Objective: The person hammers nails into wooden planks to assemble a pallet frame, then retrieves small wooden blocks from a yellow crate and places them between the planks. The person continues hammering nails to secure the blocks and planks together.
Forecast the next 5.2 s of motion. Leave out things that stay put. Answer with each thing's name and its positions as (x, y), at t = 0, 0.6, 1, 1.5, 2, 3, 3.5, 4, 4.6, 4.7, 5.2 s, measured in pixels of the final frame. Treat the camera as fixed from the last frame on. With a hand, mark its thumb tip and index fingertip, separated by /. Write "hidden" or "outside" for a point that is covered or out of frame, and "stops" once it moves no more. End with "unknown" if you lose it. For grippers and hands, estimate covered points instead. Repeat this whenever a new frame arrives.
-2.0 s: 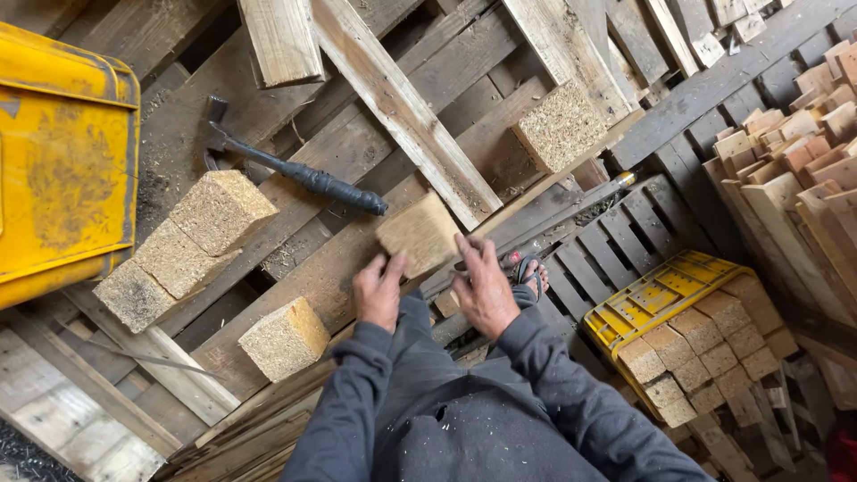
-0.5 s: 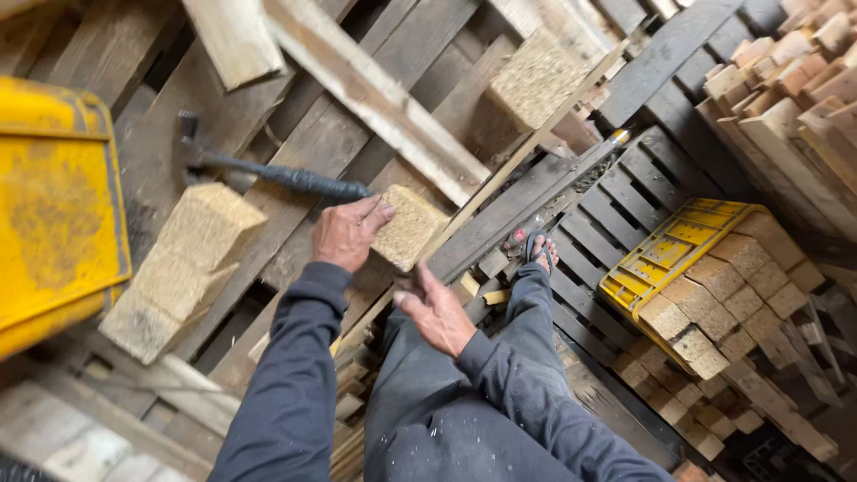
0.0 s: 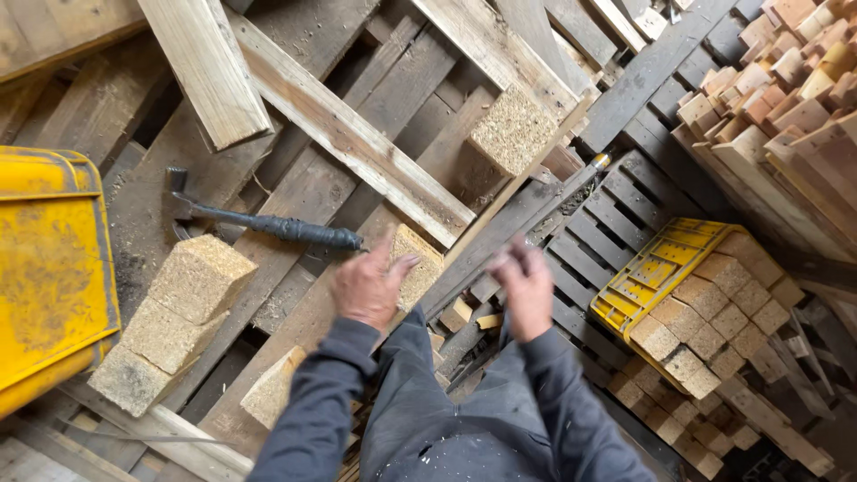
chipboard block: (416, 265) (385, 265) (381, 262) (381, 266) (380, 260) stops
chipboard block: (513, 131) (502, 128) (479, 144) (472, 132) (486, 142) (519, 188) (503, 153) (497, 119) (479, 146) (479, 146) (506, 163)
left hand: (413, 257)/(393, 231) (452, 210)/(444, 207) (445, 202)/(439, 203) (447, 197)/(436, 203) (444, 196)/(438, 194) (445, 202)/(439, 198) (443, 200)/(436, 196) (444, 198)/(437, 195) (442, 197)/(438, 200) stops
right hand: (494, 257)/(501, 238) (504, 185)/(490, 96) (480, 119)/(497, 100) (423, 134)/(431, 98) (495, 186)/(471, 82) (540, 225)/(535, 198) (508, 199)/(517, 120) (475, 153)/(498, 82) (500, 155)/(515, 112) (490, 186)/(464, 124) (533, 208)/(537, 97)

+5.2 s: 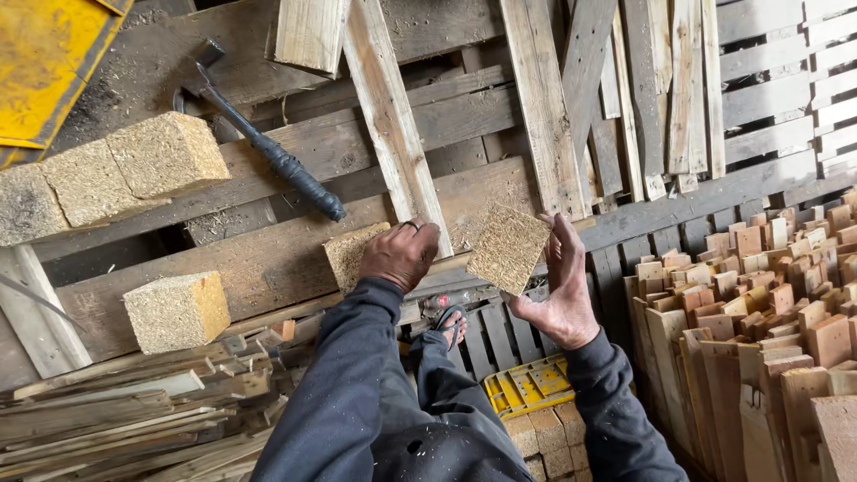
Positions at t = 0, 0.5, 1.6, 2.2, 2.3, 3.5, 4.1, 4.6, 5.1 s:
chipboard block: (509, 249) (492, 210) (528, 214) (517, 219) (516, 220) (517, 201) stops
pale plank with orange streak: (311, 32) (311, 32) (311, 32) (311, 32) (311, 32) outside (497, 285) (392, 294) (378, 266)
left hand: (431, 234)/(432, 234) (437, 236)/(432, 233) (439, 229)/(435, 222) (441, 233)/(437, 225) (442, 233)/(439, 223) outside (336, 391)/(372, 371) (299, 336)/(283, 334) (350, 274)/(310, 240)
right hand: (506, 294)/(559, 214) (513, 191)/(525, 221) (537, 235)/(494, 187) (546, 240)/(505, 184) (537, 250)/(506, 186) (327, 92)/(346, 91) (653, 175)/(639, 141) (581, 235)/(580, 229) (543, 238)/(566, 209)

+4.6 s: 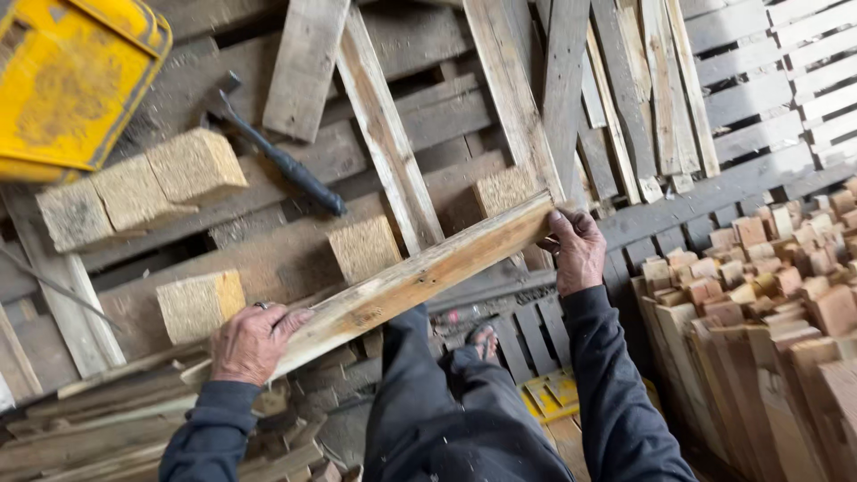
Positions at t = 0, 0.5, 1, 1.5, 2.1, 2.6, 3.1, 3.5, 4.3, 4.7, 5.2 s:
pale plank with orange streak: (395, 287) (387, 256) (369, 262) stops
claw hammer with black handle: (272, 151) (272, 151) (272, 151) (272, 151) (272, 151) (272, 151) (272, 151) (262, 137) (495, 197) (583, 255) (626, 267)
bunch of nails: hidden hidden hidden hidden hidden hidden (377, 238) (274, 266) (404, 236) (506, 300) (523, 299)
left hand: (309, 321)/(296, 323) (353, 262)/(316, 233) (486, 250)/(463, 197) (486, 252)/(464, 205) (490, 253)/(466, 206) (487, 257)/(464, 209) (368, 216)/(382, 215) (255, 249)/(264, 233) (379, 202)/(393, 201) (491, 266)/(498, 252) (502, 257)/(519, 269)
right hand: (558, 209)/(558, 206) (526, 217)/(546, 193) (475, 244)/(537, 205) (472, 253)/(527, 218) (471, 256)/(526, 221) (471, 253)/(526, 216) (487, 223)/(498, 193) (301, 186)/(305, 154) (442, 281)/(459, 265) (521, 316)/(541, 306) (546, 321)/(568, 312)

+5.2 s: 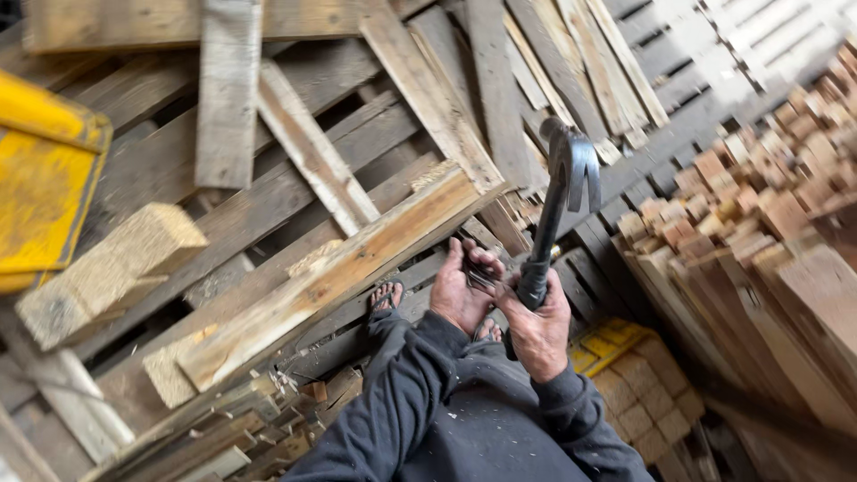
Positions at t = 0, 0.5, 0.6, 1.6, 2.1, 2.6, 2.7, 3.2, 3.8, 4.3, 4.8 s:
claw hammer with black handle: (549, 221) (517, 233) (500, 261) (517, 263) (566, 235) (533, 243) (514, 245) (507, 250) (505, 252) (492, 259) (493, 250)
bunch of nails: (479, 277) hidden hidden hidden hidden hidden hidden hidden (417, 170) (415, 214) (427, 195)
left hand: (451, 243)/(468, 250) (454, 246)/(458, 248) (451, 208)/(450, 208) (456, 193)/(462, 173) (433, 168)/(434, 159) (424, 158)/(423, 151) (423, 155)/(422, 147) (419, 150)/(417, 143) (417, 139)/(416, 139) (419, 181)/(422, 189) (447, 185)/(445, 177)
right hand: (499, 290)/(516, 277) (471, 295)/(482, 291) (464, 312)/(476, 308) (489, 308)/(492, 314) (511, 296)/(516, 291) (499, 279)/(510, 292) (515, 286)/(513, 304) (502, 292)/(504, 304) (502, 300)/(505, 316) (487, 300)/(485, 315) (487, 302)/(489, 316)

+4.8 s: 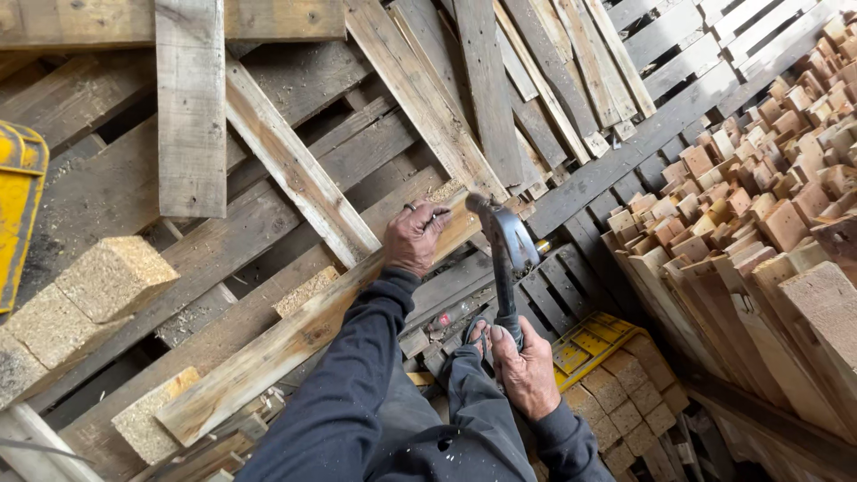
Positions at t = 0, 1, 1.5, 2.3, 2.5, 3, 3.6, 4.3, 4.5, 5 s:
claw hammer with black handle: (503, 278) (524, 279) (736, 314) (684, 177) (726, 323) (497, 266) (470, 243) (350, 197) stops
bunch of nails: (431, 218) (439, 207) (408, 201) (404, 183) (400, 180) (357, 226) hidden hidden hidden hidden
left hand: (453, 208)/(451, 199) (464, 199)/(462, 185) (418, 172)/(417, 170) (401, 160)/(402, 157) (401, 163)/(401, 157) (361, 200)/(366, 197) (336, 334)/(278, 278) (338, 339)/(290, 287) (341, 338)/(293, 282) (306, 286)/(302, 287)
right hand: (498, 333)/(498, 345) (508, 332)/(507, 339) (598, 345)/(573, 312) (633, 302)/(589, 274) (603, 293)/(577, 264) (492, 303)/(497, 319) (473, 292)/(485, 307) (350, 266)/(346, 257) (387, 351)/(381, 332) (369, 294)/(315, 316)

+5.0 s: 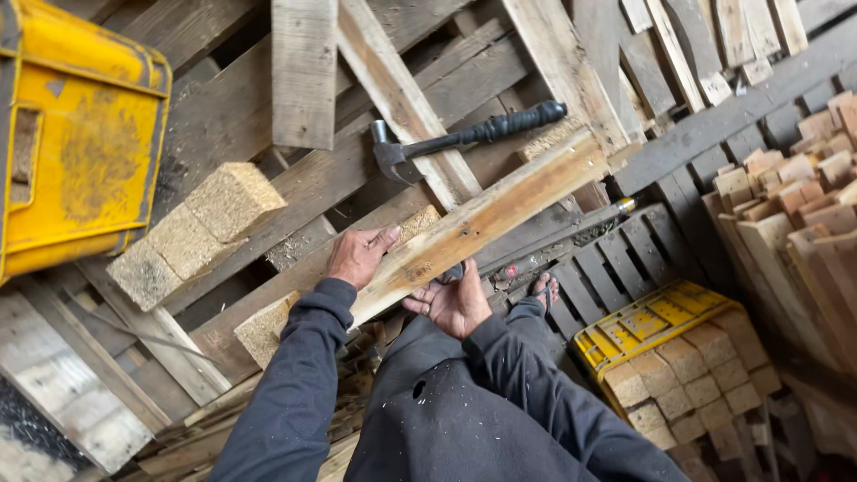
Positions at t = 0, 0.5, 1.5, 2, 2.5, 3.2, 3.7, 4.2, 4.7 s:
claw hammer with black handle: (458, 138) (458, 138) (458, 138) (459, 133) (456, 143) (521, 262) (505, 247) (522, 239) (591, 242)
bunch of nails: hidden hidden hidden (399, 238) (391, 241) (414, 237) (414, 232) (370, 236) hidden
left hand: (405, 225)/(397, 226) (437, 291)/(388, 224) (442, 286)/(400, 214) (393, 222)/(398, 210) (391, 226)/(395, 227) (431, 215)/(423, 203) (437, 215)/(429, 202) (363, 212)/(363, 206) (447, 242)/(414, 205)
right hand: (465, 239)/(410, 257) (497, 240)/(477, 245) (527, 207)/(524, 215) (478, 130)/(468, 101) (497, 157)/(521, 139) (526, 309)/(532, 314) (520, 305)/(530, 318) (529, 287)/(529, 298) (570, 318)/(561, 325)

